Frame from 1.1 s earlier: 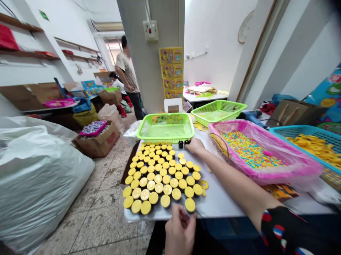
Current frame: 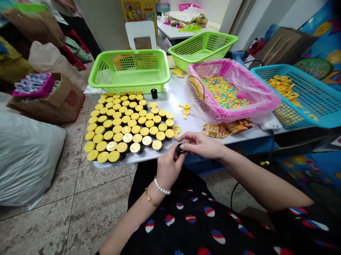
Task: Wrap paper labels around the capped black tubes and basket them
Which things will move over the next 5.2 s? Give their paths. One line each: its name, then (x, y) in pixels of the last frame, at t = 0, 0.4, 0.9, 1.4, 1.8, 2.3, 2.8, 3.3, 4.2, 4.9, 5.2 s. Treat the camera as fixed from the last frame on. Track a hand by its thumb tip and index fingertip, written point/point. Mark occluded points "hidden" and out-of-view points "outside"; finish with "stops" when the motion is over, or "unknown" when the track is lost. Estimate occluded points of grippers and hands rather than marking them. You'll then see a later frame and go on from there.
black tube: (180, 149) (178, 152) (178, 149) (180, 149) (182, 149) (182, 150) (184, 149) (183, 148) (185, 147) (180, 147) (199, 126)
yellow ring cap with tab: (177, 131) (177, 131) (190, 143) (188, 146) (183, 144) (183, 147) (184, 146) (184, 145) (186, 145) (181, 144) (196, 122)
left hand: (184, 152)/(181, 143) (181, 153)/(179, 144) (180, 152)/(177, 148) (181, 152)/(179, 147) (181, 153)/(181, 146) (182, 154)/(182, 145) (180, 143)/(183, 145) (183, 153)/(182, 141) (185, 147)/(183, 138) (182, 150)/(176, 144) (185, 156)/(184, 152)
right hand: (181, 146)/(178, 142) (179, 134)/(179, 135) (193, 151)/(188, 149) (187, 145)/(188, 141) (181, 141)/(183, 140) (179, 143)/(183, 143) (179, 143)/(182, 143) (177, 149)/(180, 144) (192, 144)/(187, 136) (181, 135)/(182, 135) (185, 122)/(187, 118)

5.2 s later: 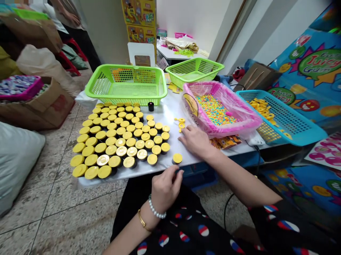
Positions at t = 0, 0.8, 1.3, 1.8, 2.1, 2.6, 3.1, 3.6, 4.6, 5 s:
black tube: (177, 160) (177, 160) (177, 160) (177, 160) (177, 160) (193, 137) (187, 132) (177, 135) (172, 135) (172, 135)
black tube: (151, 106) (150, 106) (173, 116) (174, 130) (174, 150) (173, 152) (173, 152) (173, 152) (174, 161) (172, 159)
yellow ring cap with tab: (177, 158) (177, 158) (177, 158) (177, 158) (177, 158) (182, 144) (186, 130) (177, 133) (172, 133) (172, 133)
yellow ring cap with tab: (182, 126) (182, 126) (182, 126) (182, 126) (182, 126) (182, 126) (182, 126) (182, 126) (180, 128) (184, 148)
left hand: (180, 172)/(179, 168) (179, 167)/(184, 158) (171, 161)/(176, 155) (174, 166)/(183, 160) (173, 168)/(181, 164) (181, 166)/(183, 160) (180, 166)/(183, 162) (181, 168)/(185, 164) (177, 164)/(174, 156) (173, 162)/(174, 154)
right hand: (180, 137)/(182, 133) (147, 108)/(155, 108) (167, 116)/(169, 114) (174, 131)/(172, 127) (174, 154)/(172, 144) (190, 136)/(191, 132) (188, 136)/(187, 125) (177, 138)/(176, 129) (184, 134)/(178, 131) (188, 160)/(183, 150)

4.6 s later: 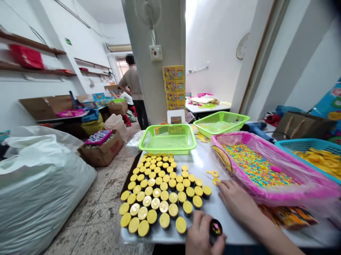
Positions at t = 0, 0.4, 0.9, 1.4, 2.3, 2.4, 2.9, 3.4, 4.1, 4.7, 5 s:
black tube: (215, 229) (212, 224) (214, 220) (216, 223) (220, 224) (219, 224) (220, 226) (221, 225) (228, 225) (232, 234) (231, 236)
yellow ring cap with tab: (216, 181) (226, 211) (232, 247) (221, 223) (220, 220) (219, 220) (221, 224) (227, 214) (223, 205) stops
left hand: (219, 235)/(215, 221) (214, 231)/(214, 217) (219, 227)/(216, 214) (221, 230)/(221, 220) (217, 218)/(224, 220) (218, 222)/(219, 212) (219, 231)/(221, 218) (220, 229)/(220, 215) (227, 232)/(228, 214) (231, 242)/(232, 222) (229, 241)/(230, 222)
right hand: (222, 190)/(215, 186) (234, 233)/(224, 214) (240, 248)/(234, 249) (218, 220)/(220, 220) (216, 218)/(221, 218) (217, 218)/(221, 218) (219, 228)/(216, 217) (227, 217)/(225, 210) (237, 224)/(229, 211) (236, 235)/(228, 227) (234, 236)/(226, 227)

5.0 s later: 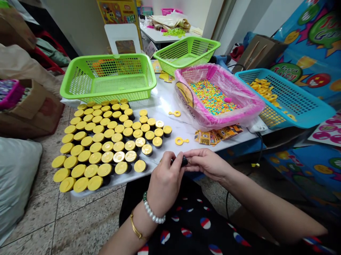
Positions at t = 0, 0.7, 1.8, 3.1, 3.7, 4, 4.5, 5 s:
black tube: (183, 161) (181, 158) (180, 161) (174, 157) (172, 158) (174, 157) (177, 157) (174, 157)
yellow ring cap with tab: (180, 141) (180, 141) (180, 141) (176, 155) stops
left hand: (181, 167)/(183, 153) (180, 163)/(182, 152) (188, 167)/(184, 154) (177, 161)/(174, 152) (172, 163)/(173, 152) (177, 155)/(182, 151) (178, 159)/(178, 148) (177, 161)/(178, 149)
right hand: (185, 163)/(180, 158) (183, 157)/(178, 153) (191, 142)/(189, 142) (180, 157)/(175, 149) (177, 161)/(174, 155) (177, 160)/(176, 156) (186, 154)/(184, 150) (170, 159)/(177, 152)

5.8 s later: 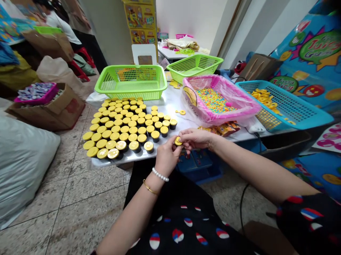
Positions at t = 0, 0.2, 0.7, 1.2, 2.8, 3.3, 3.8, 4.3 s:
black tube: (177, 144) (177, 143) (177, 142) (178, 142) (174, 137) (171, 136) (170, 131) (172, 132)
yellow ring cap with tab: (178, 142) (178, 141) (177, 140) (178, 140) (175, 136) (172, 135) (171, 130) (173, 131)
left hand: (181, 147)/(181, 137) (181, 146)/(181, 137) (182, 146)/(182, 142) (182, 146)/(182, 143) (75, 172)/(73, 172) (48, 157)/(58, 144) (72, 143)/(77, 134) (81, 138)/(71, 134)
right hand: (177, 143)/(181, 142) (176, 144)/(181, 142) (175, 141)/(178, 138) (179, 134)/(180, 138) (172, 142)/(177, 132) (160, 146)/(171, 121) (161, 141)/(170, 116) (166, 141)/(179, 116)

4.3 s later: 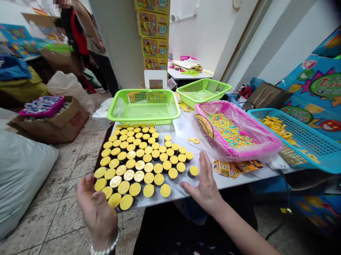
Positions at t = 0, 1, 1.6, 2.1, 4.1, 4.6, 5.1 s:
black tube with yellow cap: (165, 191) (166, 192) (167, 205) hidden (150, 237) stops
black tube: (193, 171) (191, 171) (187, 163) (177, 147) hidden hidden hidden
yellow ring cap with tab: (194, 170) (191, 168) (187, 161) (177, 145) hidden hidden hidden
bunch of yellow-capped black tubes: (136, 161) (139, 158) (139, 155) (134, 154) (142, 158) (144, 156) (146, 151)
left hand: (97, 189)/(84, 176) (181, 185)/(169, 149) (183, 170)/(178, 142) (179, 151)/(173, 131) (96, 178)/(87, 164) unknown
right hand: (184, 179)/(202, 154) (181, 180)/(197, 153) (179, 167)/(188, 145) (171, 152)/(176, 132) (157, 191)/(161, 168) (154, 183)/(156, 160) (160, 181)/(166, 156)

